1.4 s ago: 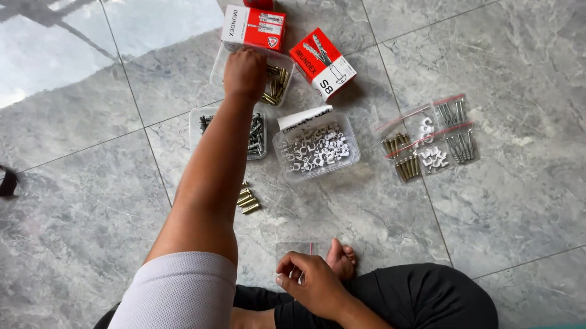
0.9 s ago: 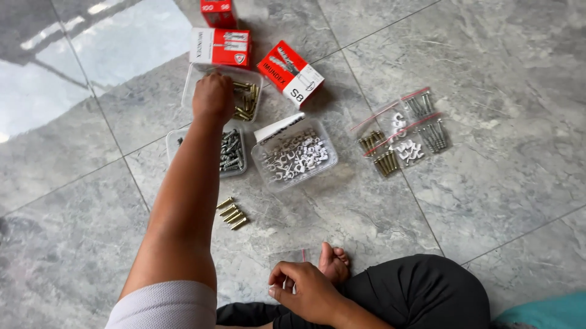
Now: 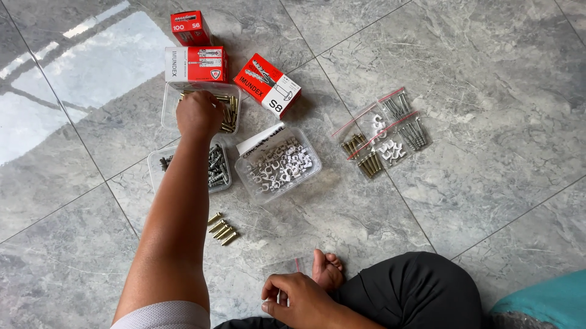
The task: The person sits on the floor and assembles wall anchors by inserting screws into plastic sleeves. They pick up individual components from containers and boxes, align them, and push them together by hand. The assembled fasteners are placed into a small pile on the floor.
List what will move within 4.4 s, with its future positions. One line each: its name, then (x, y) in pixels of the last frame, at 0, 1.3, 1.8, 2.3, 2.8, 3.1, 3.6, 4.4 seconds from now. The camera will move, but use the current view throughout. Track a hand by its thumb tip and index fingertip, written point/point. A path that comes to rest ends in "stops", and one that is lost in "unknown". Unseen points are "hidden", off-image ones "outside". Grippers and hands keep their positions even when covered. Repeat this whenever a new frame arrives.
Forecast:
left hand: (219, 105)/(217, 107) (295, 301)/(300, 266) (283, 294)/(280, 249) (297, 273)/(281, 237) (299, 274)/(292, 263) (300, 279)/(293, 269) (305, 277)/(297, 264) (216, 126)/(210, 129)
right hand: (263, 307)/(267, 302) (306, 252)/(293, 266) (289, 278)/(287, 270) (295, 255)/(294, 260) (301, 250)/(299, 253) (299, 255)/(298, 257) (303, 253)/(298, 258) (300, 246)/(293, 258)

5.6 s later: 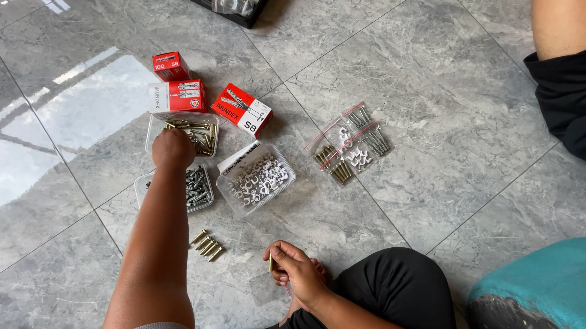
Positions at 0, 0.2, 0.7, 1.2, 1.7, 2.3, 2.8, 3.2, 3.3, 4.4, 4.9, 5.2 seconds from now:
left hand: (188, 146)/(182, 147) (178, 148)/(180, 147) (176, 145)/(178, 145) (172, 140)/(175, 145) (183, 146)/(174, 146) (192, 143)/(187, 147) (191, 141)/(183, 143) (191, 145)/(172, 143) (169, 144)/(168, 143) (161, 144)/(166, 147) (169, 141)/(170, 146) (172, 139)/(179, 152)

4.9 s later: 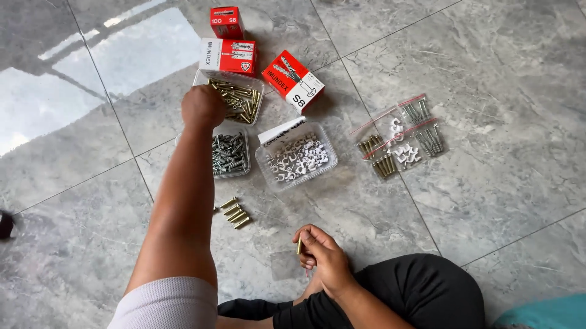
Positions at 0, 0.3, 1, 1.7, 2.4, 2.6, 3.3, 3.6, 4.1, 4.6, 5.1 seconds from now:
brass anchor sleeve: (299, 246) (301, 239) (294, 266) (282, 267) (281, 261) (281, 262) (283, 263) (281, 266) (283, 261) (286, 267) (285, 270)
left hand: (214, 102)/(214, 107) (220, 100)/(225, 115) (291, 263)/(294, 256) (276, 269)/(280, 261) (276, 268)/(279, 257) (276, 267)/(279, 256) (274, 264)/(279, 256) (274, 264)/(279, 256) (278, 265)/(280, 259) stops
right hand: (303, 232)/(296, 244) (305, 228)/(298, 238) (300, 257)/(296, 260) (288, 259)/(286, 259) (298, 251)/(302, 266) (297, 250)/(301, 266) (292, 257)/(288, 263) (288, 265)/(286, 263) (291, 256)/(290, 256) (294, 258)/(293, 256) (296, 269)/(294, 266)

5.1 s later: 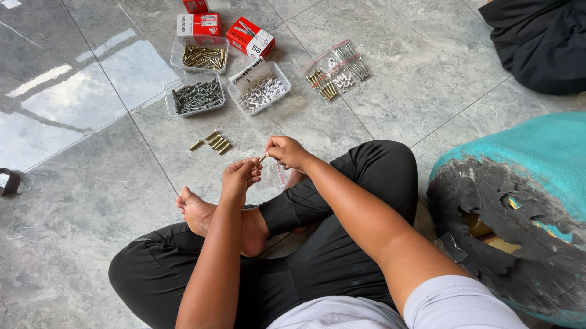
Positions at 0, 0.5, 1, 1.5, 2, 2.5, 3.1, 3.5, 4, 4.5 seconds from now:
brass anchor sleeve: (261, 160) (263, 163) (259, 164) (255, 163) (254, 158) (255, 157) (251, 156) (250, 163) stops
left hand: (257, 159)/(259, 160) (260, 159)/(261, 162) (258, 161)/(257, 163) (253, 158)/(254, 161) (249, 156)/(254, 158) stops
right hand: (269, 154)/(267, 153) (266, 158)/(265, 156) (264, 166)/(263, 164) (258, 166)/(256, 159) (260, 157)/(259, 153) (260, 156)/(259, 153) (256, 158)/(255, 155) (253, 173)/(253, 155) stops

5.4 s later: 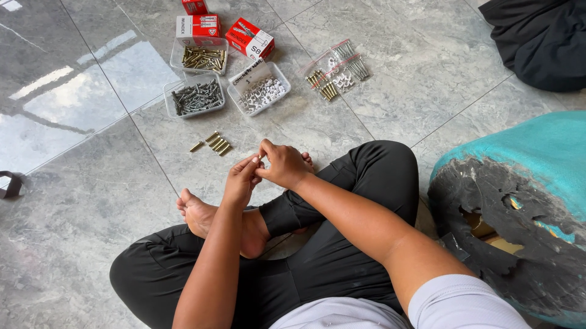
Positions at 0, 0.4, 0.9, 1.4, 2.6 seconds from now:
left hand: (256, 158)/(262, 154) (252, 161)/(257, 165) stops

